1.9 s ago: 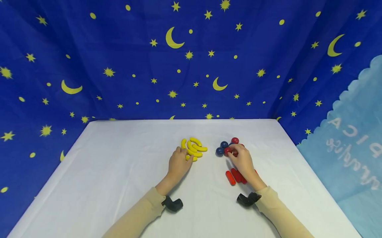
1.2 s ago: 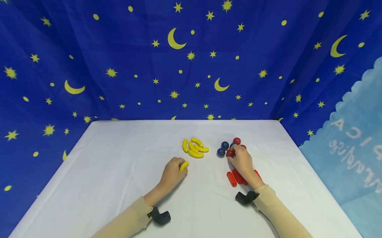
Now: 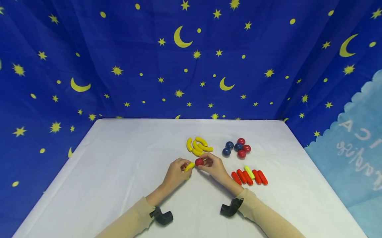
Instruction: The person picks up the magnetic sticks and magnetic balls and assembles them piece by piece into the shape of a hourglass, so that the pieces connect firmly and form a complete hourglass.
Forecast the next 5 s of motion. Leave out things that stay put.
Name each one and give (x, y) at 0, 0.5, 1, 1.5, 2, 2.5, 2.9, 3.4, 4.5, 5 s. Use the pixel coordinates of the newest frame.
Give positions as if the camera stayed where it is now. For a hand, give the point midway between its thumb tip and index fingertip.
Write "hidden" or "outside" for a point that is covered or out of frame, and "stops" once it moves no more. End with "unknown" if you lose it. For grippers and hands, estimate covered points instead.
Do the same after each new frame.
yellow curved magnetic stick: (189, 167) (187, 173) (186, 177) (184, 177) (180, 172) (178, 173) (178, 183) (178, 184) (191, 184) (191, 187)
yellow curved magnetic stick: (198, 153) (198, 153) (199, 154) (197, 155) (197, 156) (193, 160) (189, 162) (186, 161) (188, 160) (186, 162)
red magnetic ball: (199, 162) (195, 166) (193, 167) (191, 165) (184, 161) (181, 161) (178, 163) (176, 163) (184, 173) (182, 177)
blue magnetic ball: (226, 152) (226, 152) (226, 152) (226, 152) (226, 152) (226, 152) (226, 152) (225, 151) (200, 158) (196, 160)
left hand: (190, 168) (194, 167) (193, 167) (191, 166) (185, 161) (184, 160) (182, 163) (183, 161) (186, 161) (187, 162)
right hand: (198, 163) (196, 164) (200, 156) (198, 156) (200, 153) (196, 158) (202, 152) (218, 149) (198, 155) (196, 156)

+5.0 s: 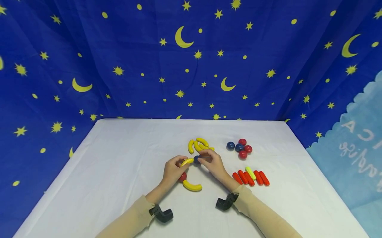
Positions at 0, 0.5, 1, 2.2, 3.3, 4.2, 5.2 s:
yellow curved magnetic stick: (192, 187) (191, 186) (191, 185) (198, 188) (199, 189) (200, 184) (202, 183)
yellow curved magnetic stick: (187, 162) (186, 162) (185, 162) (182, 169) (178, 186) (179, 184) (181, 184)
yellow curved magnetic stick: (207, 148) (207, 150) (206, 150) (198, 160) (194, 163) (189, 160) (189, 160)
red magnetic ball: (183, 177) (181, 176) (181, 176) (184, 186) (185, 190) (188, 188) (190, 188)
blue magnetic ball: (198, 160) (196, 160) (195, 159) (186, 163) (182, 166) (179, 164) (179, 165)
blue magnetic ball: (231, 146) (231, 146) (231, 146) (231, 146) (230, 146) (203, 159) (200, 163)
right hand: (197, 156) (205, 151) (208, 151) (197, 161) (227, 145) (201, 157) (205, 162)

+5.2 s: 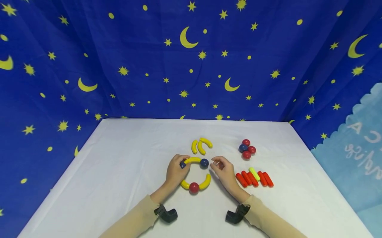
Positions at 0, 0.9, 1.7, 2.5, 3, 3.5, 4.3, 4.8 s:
yellow curved magnetic stick: (206, 183) (207, 182) (216, 177) (217, 176) stops
yellow curved magnetic stick: (184, 184) (187, 183) (197, 180) (195, 178) (195, 178) (195, 178) (195, 178) (199, 183)
yellow curved magnetic stick: (193, 160) (195, 161) (204, 159) (204, 158) (204, 158) (204, 158) (204, 158) (201, 161)
red magnetic ball: (194, 188) (198, 187) (208, 183) (206, 182) (206, 182) (206, 182) (206, 182) (212, 184)
blue magnetic ball: (183, 165) (184, 165) (193, 165) (192, 163) (192, 163) (192, 163) (192, 163) (193, 171)
blue magnetic ball: (204, 163) (206, 165) (215, 163) (215, 163) (215, 163) (215, 163) (215, 163) (212, 163)
red straight magnetic stick: (268, 179) (268, 179) (268, 179) (268, 179) (270, 176) (252, 163) (218, 157) (215, 156)
right hand: (209, 163) (202, 178) (213, 170) (265, 173) (267, 174) (251, 159) (215, 156) (212, 159)

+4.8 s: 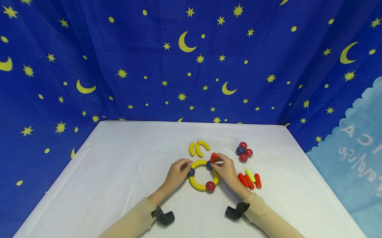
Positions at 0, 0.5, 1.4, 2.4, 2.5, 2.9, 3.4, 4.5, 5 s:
yellow curved magnetic stick: (216, 177) (217, 174) (217, 174) (215, 171) (214, 169) (207, 165) (200, 164) stops
yellow curved magnetic stick: (196, 185) (199, 187) (199, 187) (200, 188) (202, 190) (213, 188) (218, 172) (218, 168) (218, 168)
yellow curved magnetic stick: (199, 163) (199, 164) (199, 164) (197, 165) (195, 167) (191, 177) (206, 187) (212, 187) (212, 187)
red magnetic ball: (210, 186) (213, 186) (213, 186) (213, 186) (214, 185) (216, 174) (209, 162) stops
blue magnetic ball: (191, 173) (192, 175) (192, 175) (191, 177) (191, 180) (201, 190) (218, 183) (222, 179) (222, 179)
blue magnetic ball: (209, 165) (210, 164) (210, 164) (208, 165) (205, 165) (195, 168) (194, 177) (199, 181) (199, 181)
red straight magnetic stick: (213, 158) (212, 157) (212, 157) (210, 157) (207, 157) (195, 161) (194, 171) (199, 174) (199, 174)
red straight magnetic stick: (258, 180) (258, 180) (260, 174) (216, 180) (217, 179) (219, 167) (211, 155) (208, 155) (208, 155)
lime-yellow straight magnetic stick: (250, 176) (250, 176) (250, 176) (250, 176) (250, 176) (250, 176) (250, 176) (251, 172) (248, 167)
left hand: (190, 165) (192, 168) (193, 168) (194, 166) (194, 166) (197, 168) (198, 177) (200, 182) (201, 182)
right hand: (209, 161) (232, 160) (258, 170) (213, 182) (213, 181) (215, 170) (208, 157) (251, 172) (246, 166)

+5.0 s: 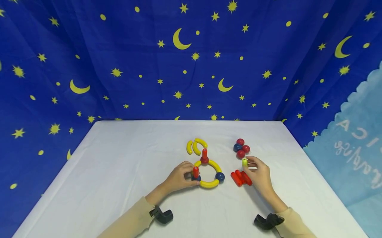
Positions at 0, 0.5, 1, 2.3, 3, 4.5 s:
yellow curved magnetic stick: (215, 166) (215, 166) (215, 166) (215, 166) (215, 166) (215, 179)
yellow curved magnetic stick: (209, 185) (209, 185) (209, 185) (209, 185) (209, 185) (200, 186)
red magnetic ball: (205, 161) (205, 161) (205, 161) (205, 161) (205, 161) (190, 166)
blue magnetic ball: (196, 178) (196, 178) (196, 178) (196, 178) (196, 178) (207, 185)
red straight magnetic stick: (196, 172) (196, 172) (196, 172) (196, 172) (196, 171) (209, 174)
red straight magnetic stick: (205, 153) (205, 153) (205, 153) (205, 153) (205, 153) (191, 161)
lime-yellow straight magnetic stick: (245, 164) (222, 171) (222, 172) (222, 171) (221, 173) hidden
red magnetic ball: (241, 154) (241, 154) (241, 154) (230, 155) (224, 166) (209, 162)
right hand: (243, 163) (220, 170) (222, 166) (228, 154) (221, 170) (209, 163)

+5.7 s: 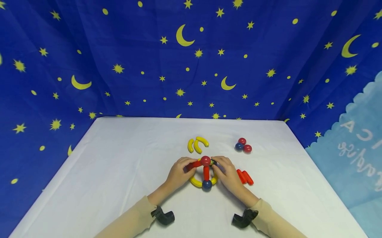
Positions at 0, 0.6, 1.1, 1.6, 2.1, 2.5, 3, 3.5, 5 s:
yellow curved magnetic stick: (214, 180) (216, 175) (216, 175) (216, 175) (216, 175) (216, 175) (216, 175) (216, 175) (219, 172)
yellow curved magnetic stick: (196, 182) (195, 182) (195, 182) (195, 182) (195, 182) (195, 182) (195, 182) (195, 182) (202, 187)
blue magnetic ball: (207, 185) (207, 185) (207, 185) (207, 185) (207, 185) (207, 185) (207, 185) (207, 185) (216, 186)
red straight magnetic stick: (248, 177) (249, 175) (250, 174) (223, 152) (205, 149) (204, 149) (204, 149) (204, 149) (204, 152)
red straight magnetic stick: (242, 177) (242, 177) (242, 177) hidden hidden hidden (241, 175) (236, 159) (214, 153)
left hand: (195, 165) (193, 166) (193, 166) (193, 166) (195, 165) (195, 165) (196, 165) (196, 167) (198, 173)
right hand: (210, 162) (241, 169) (246, 171) (221, 148) (202, 145) (211, 145) (240, 170) (234, 157) (243, 146)

